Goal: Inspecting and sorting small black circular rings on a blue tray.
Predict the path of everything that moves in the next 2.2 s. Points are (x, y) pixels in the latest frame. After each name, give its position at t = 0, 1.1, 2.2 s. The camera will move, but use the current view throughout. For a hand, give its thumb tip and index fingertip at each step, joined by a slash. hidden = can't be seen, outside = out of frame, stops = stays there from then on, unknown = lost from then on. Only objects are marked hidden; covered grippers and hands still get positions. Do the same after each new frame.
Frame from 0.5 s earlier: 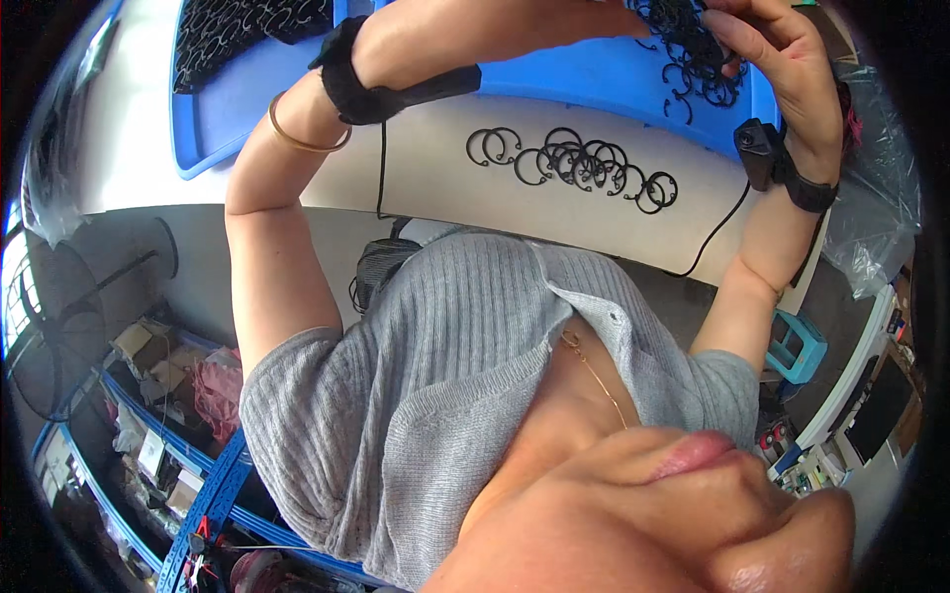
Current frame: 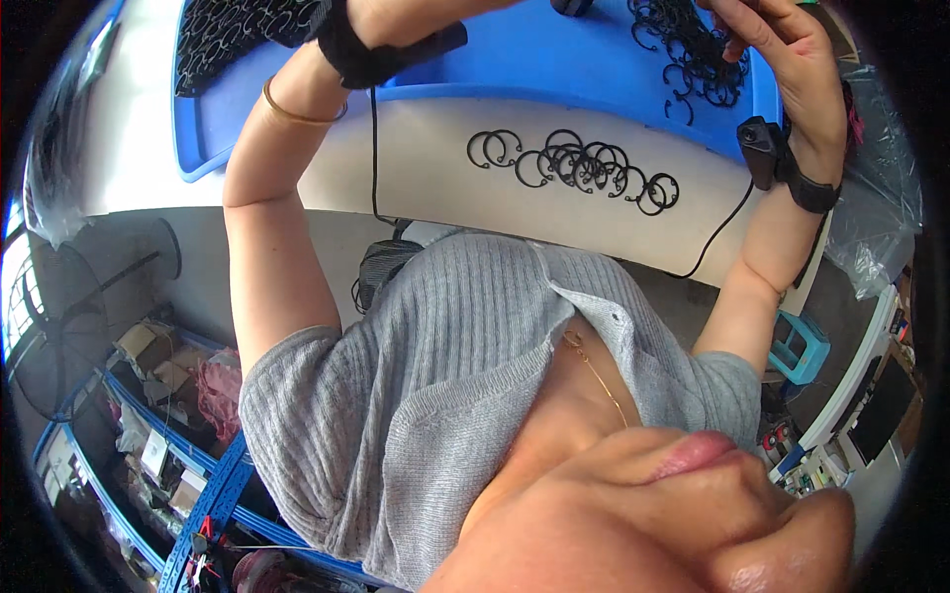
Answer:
left hand: outside outside (641, 4)/outside
right hand: outside (701, 3)/outside (715, 39)/(701, 28)

